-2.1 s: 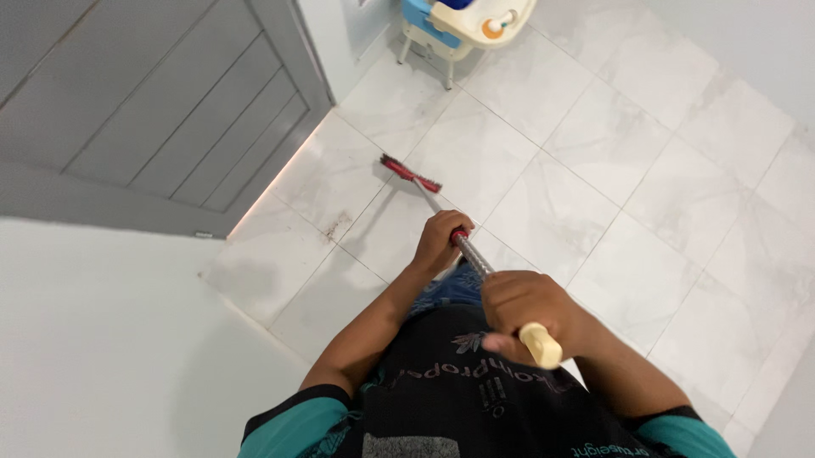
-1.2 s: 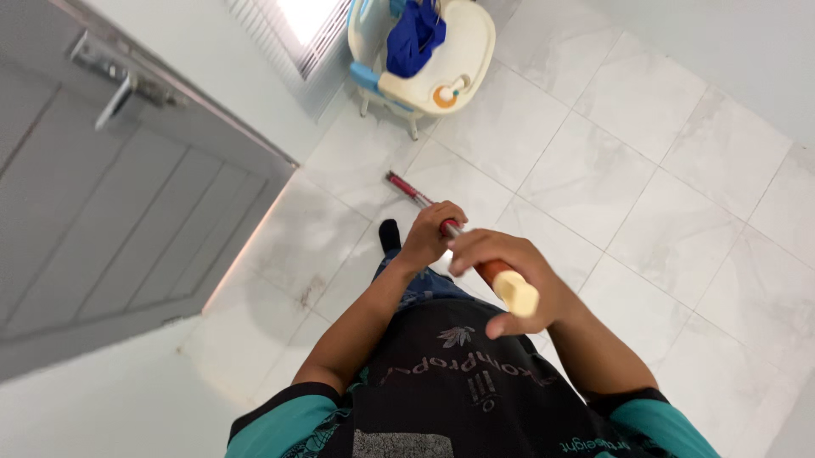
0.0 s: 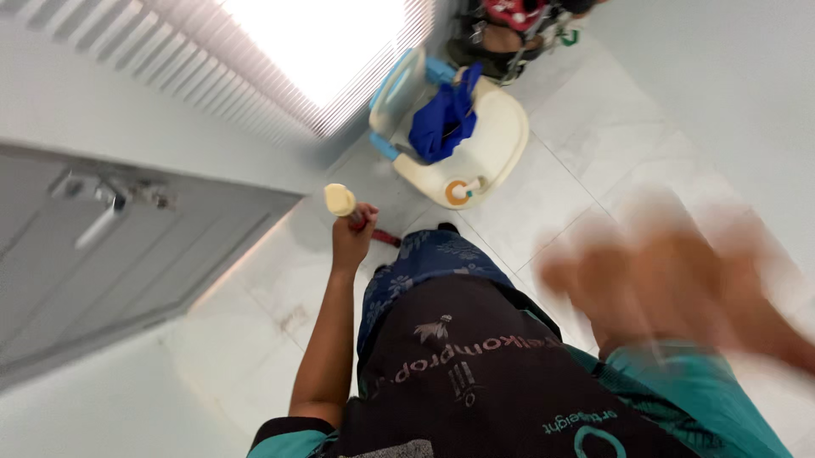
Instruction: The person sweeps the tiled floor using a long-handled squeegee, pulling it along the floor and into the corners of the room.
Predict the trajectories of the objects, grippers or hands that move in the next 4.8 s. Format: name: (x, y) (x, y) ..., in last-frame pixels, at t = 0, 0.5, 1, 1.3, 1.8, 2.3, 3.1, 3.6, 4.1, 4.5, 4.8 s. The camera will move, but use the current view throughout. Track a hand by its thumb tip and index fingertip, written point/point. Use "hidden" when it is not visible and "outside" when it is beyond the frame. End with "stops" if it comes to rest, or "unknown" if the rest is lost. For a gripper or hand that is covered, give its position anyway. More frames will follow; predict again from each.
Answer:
long-handled red broom (squeegee): (358, 221) (358, 208) (368, 194) (370, 200) (386, 194) (397, 197) (440, 204) (535, 233) (628, 151) (625, 140) (614, 133)
left hand: (371, 216)/(367, 217) (383, 201)/(376, 205) (388, 188)/(381, 191) (391, 195)/(384, 198) (404, 188)/(400, 187) (415, 194)/(412, 193) (455, 201)/(445, 204) (525, 233)/(526, 227) (630, 168)/(620, 163) (613, 152)/(603, 152) (596, 152)/(590, 145)
right hand: (659, 234)/(557, 187) (570, 120)/(525, 123) (568, 135)/(534, 135) (568, 144)/(535, 140) (605, 175)/(572, 165) (647, 174)/(603, 159) (681, 191)/(630, 174) (676, 297)/(686, 299) (603, 243)/(636, 230) (669, 190)/(690, 182) (724, 124)/(727, 136)

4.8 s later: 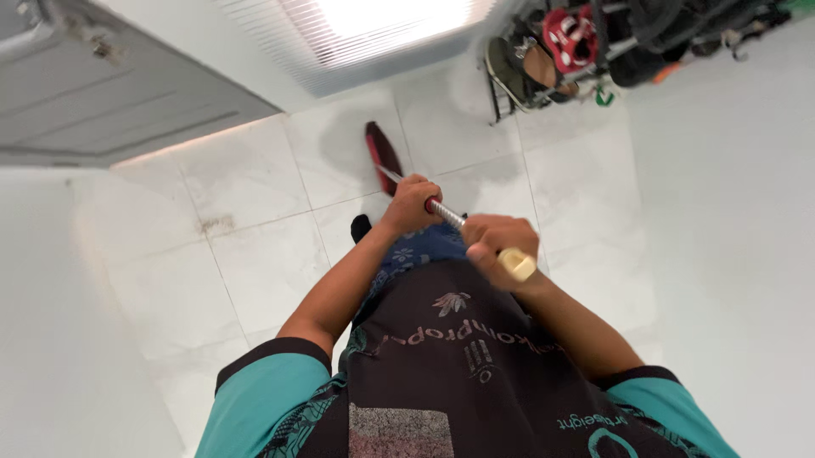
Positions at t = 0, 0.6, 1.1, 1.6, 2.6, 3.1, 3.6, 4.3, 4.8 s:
long-handled red broom (squeegee): (434, 206) (437, 196) (322, 163) (456, 136) (389, 105) (394, 58) (382, 110) (378, 117) (375, 152)
left hand: (440, 212)/(437, 203) (463, 208)/(458, 193) (347, 171)/(340, 168) (496, 156)/(482, 148) (415, 126)/(411, 113) (392, 81)/(414, 69) (411, 123)/(404, 114) (408, 127)/(401, 124) (417, 155)/(405, 151)
right hand: (474, 253)/(488, 262) (434, 225)/(454, 221) (350, 162)/(363, 178) (515, 168)/(541, 201) (345, 116)/(371, 117) (315, 98)/(352, 96) (400, 94)/(416, 110) (342, 123)/(377, 129) (430, 150)/(471, 178)

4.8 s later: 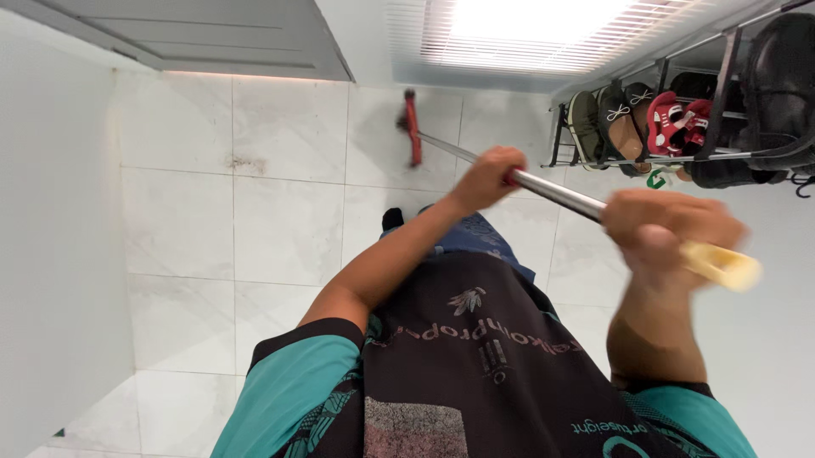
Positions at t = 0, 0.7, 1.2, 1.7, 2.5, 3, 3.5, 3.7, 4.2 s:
long-handled red broom (squeegee): (514, 176) (422, 196) (603, 276) (501, 232) (531, 229) (431, 203) (516, 197) (498, 166) (588, 177)
left hand: (524, 182)/(516, 174) (445, 195)/(434, 189) (607, 292)/(595, 272) (497, 233)/(490, 224) (544, 230)/(536, 219) (450, 199)/(437, 197) (542, 197)/(529, 193) (509, 162)/(502, 158) (591, 171)/(578, 170)
right hand: (659, 224)/(665, 256) (500, 212)/(496, 227) (726, 370)/(739, 393) (588, 253)/(582, 280) (542, 258)/(570, 270) (548, 222)/(536, 237) (554, 217)/(557, 232) (556, 198)/(569, 216) outside

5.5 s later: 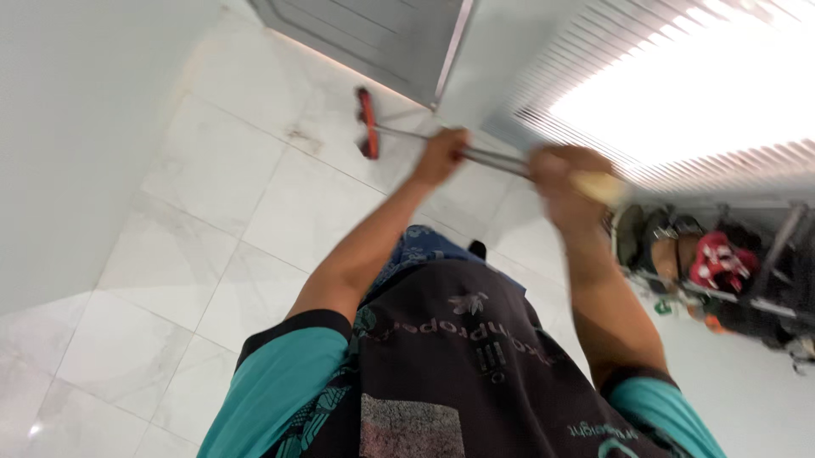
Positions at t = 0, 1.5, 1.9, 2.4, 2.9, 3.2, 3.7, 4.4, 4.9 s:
long-handled red broom (squeegee): (461, 151) (392, 173) (394, 101) (384, 67) (317, 121) (290, 142) (317, 94) (368, 91) (339, 98)
left hand: (465, 153)/(463, 147) (428, 197)/(410, 182) (436, 120)/(415, 112) (404, 64)/(403, 57) (320, 99)/(307, 86) (309, 121)/(293, 111) (340, 75)/(339, 77) (408, 103)/(393, 92) (367, 106)/(356, 95)
right hand: (526, 152)/(524, 167) (403, 119)/(413, 150) (466, 35)/(466, 72) outside/(328, 6) (225, 134)/(268, 117) (226, 189)/(258, 167) (229, 86)/(276, 74) (340, 2)/(357, 23) (295, 19)/(328, 47)

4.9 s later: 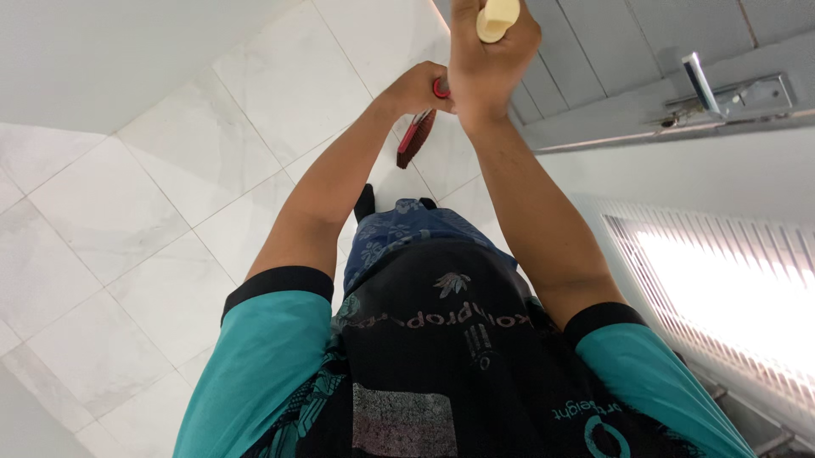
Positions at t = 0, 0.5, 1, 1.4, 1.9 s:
long-handled red broom (squeegee): (442, 88) (499, 145) (410, 182) (399, 166) (424, 139)
left hand: (455, 114)/(451, 98) (511, 165)/(485, 141) (417, 177)/(406, 175) (410, 170)/(403, 163) (441, 150)/(436, 144)
right hand: outside/(475, 32) (653, 84)/(677, 87) (531, 176)/(528, 192) (468, 178)/(465, 190) (488, 153)/(484, 175)

